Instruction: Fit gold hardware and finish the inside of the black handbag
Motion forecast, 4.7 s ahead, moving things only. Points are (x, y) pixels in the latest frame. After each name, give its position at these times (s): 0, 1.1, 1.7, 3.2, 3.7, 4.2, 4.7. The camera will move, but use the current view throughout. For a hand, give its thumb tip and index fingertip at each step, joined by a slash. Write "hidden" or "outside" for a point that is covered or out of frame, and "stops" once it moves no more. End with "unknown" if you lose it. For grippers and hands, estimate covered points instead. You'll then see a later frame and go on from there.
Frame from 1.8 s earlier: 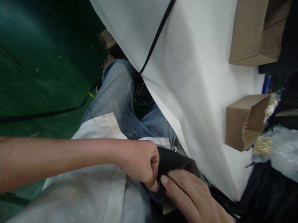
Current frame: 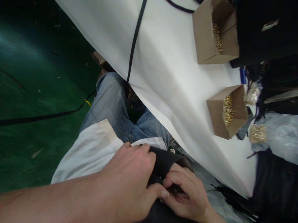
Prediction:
black handbag with gold clasp: (167, 177) (170, 190) (171, 189) (170, 185) (172, 182) (174, 184) (177, 184)
left hand: (165, 188)/(150, 176) (150, 166)/(147, 176) (147, 163)/(142, 175) (153, 161)/(156, 166) (152, 160)/(155, 166) (157, 158)/(159, 165) (161, 158)/(162, 162)
right hand: (163, 182)/(166, 186) (162, 188)/(168, 178) (169, 179)/(161, 178) (164, 179)/(155, 167) (170, 189)/(156, 176) (175, 187)/(160, 169) (173, 176)/(163, 166)

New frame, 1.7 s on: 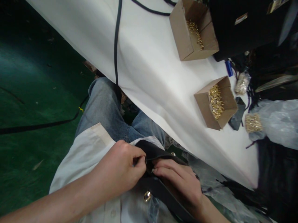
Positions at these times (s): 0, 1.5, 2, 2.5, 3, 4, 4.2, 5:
black handbag with gold clasp: (165, 185) (165, 181) (167, 178) (169, 180) (173, 180) (173, 181) (176, 184) (178, 176)
left hand: (141, 162)/(135, 174) (147, 159)/(152, 164) (147, 158)/(151, 164) (152, 156)/(154, 163) (156, 156)/(157, 159) (155, 159)/(154, 167) (157, 160)/(155, 171) (159, 157)/(159, 166)
right hand: (164, 176)/(155, 175) (159, 176)/(150, 165) (164, 185)/(150, 174) (169, 182)/(155, 167) (169, 172)/(159, 164) (169, 173)/(158, 167) (169, 177)/(160, 172) (164, 166)/(162, 171)

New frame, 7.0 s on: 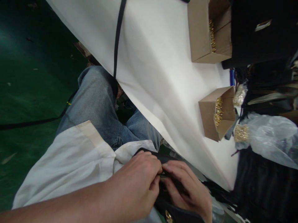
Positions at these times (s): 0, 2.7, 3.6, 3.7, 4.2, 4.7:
black handbag with gold clasp: (172, 198) (164, 187) (162, 193) (162, 192) (168, 197) (169, 197)
left hand: (155, 178)/(156, 186) (148, 186)/(153, 175) (160, 178)/(168, 176) (161, 174)/(170, 175) (166, 168)/(161, 179) (166, 169)/(168, 182)
right hand: (168, 175)/(164, 169) (169, 207)/(152, 198) (171, 196)/(166, 191) (172, 195)/(165, 190) (179, 187)/(172, 186) (176, 192)/(173, 186)

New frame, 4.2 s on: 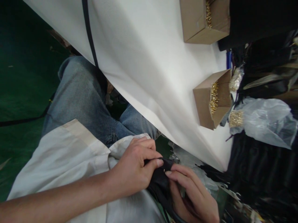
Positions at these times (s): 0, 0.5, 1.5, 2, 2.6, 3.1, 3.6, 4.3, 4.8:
black handbag with gold clasp: (164, 188) (165, 188) (162, 190) (149, 185) (146, 187) (151, 188) (152, 186) (152, 184) (151, 183)
left hand: (162, 160)/(157, 172) (162, 161)/(163, 174) (157, 162)/(162, 175) (137, 158)/(161, 149) (138, 169)/(146, 162) (133, 162)/(137, 161) (131, 161)/(133, 161) (126, 170)/(123, 174) (124, 170)/(128, 171)
right hand: (175, 177)/(168, 177) (173, 182)/(169, 177) (169, 171)/(164, 173) (153, 164)/(154, 155) (148, 160)/(151, 158) (145, 165)/(143, 155) (145, 164)/(140, 155) (140, 169)/(137, 165) (138, 173)/(133, 169)

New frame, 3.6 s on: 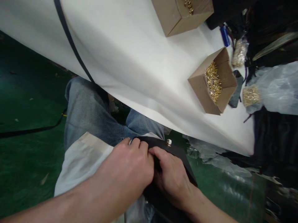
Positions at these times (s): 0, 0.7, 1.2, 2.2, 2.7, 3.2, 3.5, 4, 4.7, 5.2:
left hand: (142, 161)/(144, 161) (139, 170)/(138, 174) (137, 170)/(142, 170) (139, 166)/(136, 174) (136, 167)/(140, 169) (130, 167)/(136, 167) (132, 164)/(135, 168) (129, 166)/(135, 169) (131, 164)/(136, 169) (132, 167)/(132, 178)
right hand: (155, 161)/(148, 154) (151, 167)/(148, 164) (150, 171)/(145, 168) (144, 173)/(144, 171) (149, 168)/(149, 170) (151, 170)/(145, 168) (147, 165)/(139, 165) (147, 174)/(142, 170) (150, 171)/(144, 169) (146, 166)/(143, 172)

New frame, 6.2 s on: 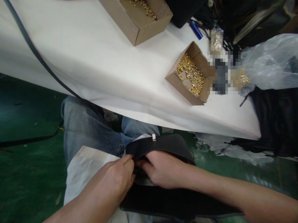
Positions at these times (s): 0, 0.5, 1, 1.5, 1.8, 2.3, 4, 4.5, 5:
left hand: (126, 171)/(132, 174) (121, 177)/(135, 173) (125, 173)/(129, 182) (126, 174)/(134, 183) (126, 171)/(132, 181) (121, 166)/(135, 169) (126, 179)/(134, 184) (126, 184)/(131, 185) (123, 183)/(131, 186)
right hand: (138, 163)/(138, 163) (138, 165)/(134, 164) (136, 183)/(129, 186) (139, 177)/(138, 177) (133, 176)/(137, 175) (136, 172)/(140, 175) (146, 174)/(143, 179) (139, 179)/(135, 188) (140, 182)/(138, 185)

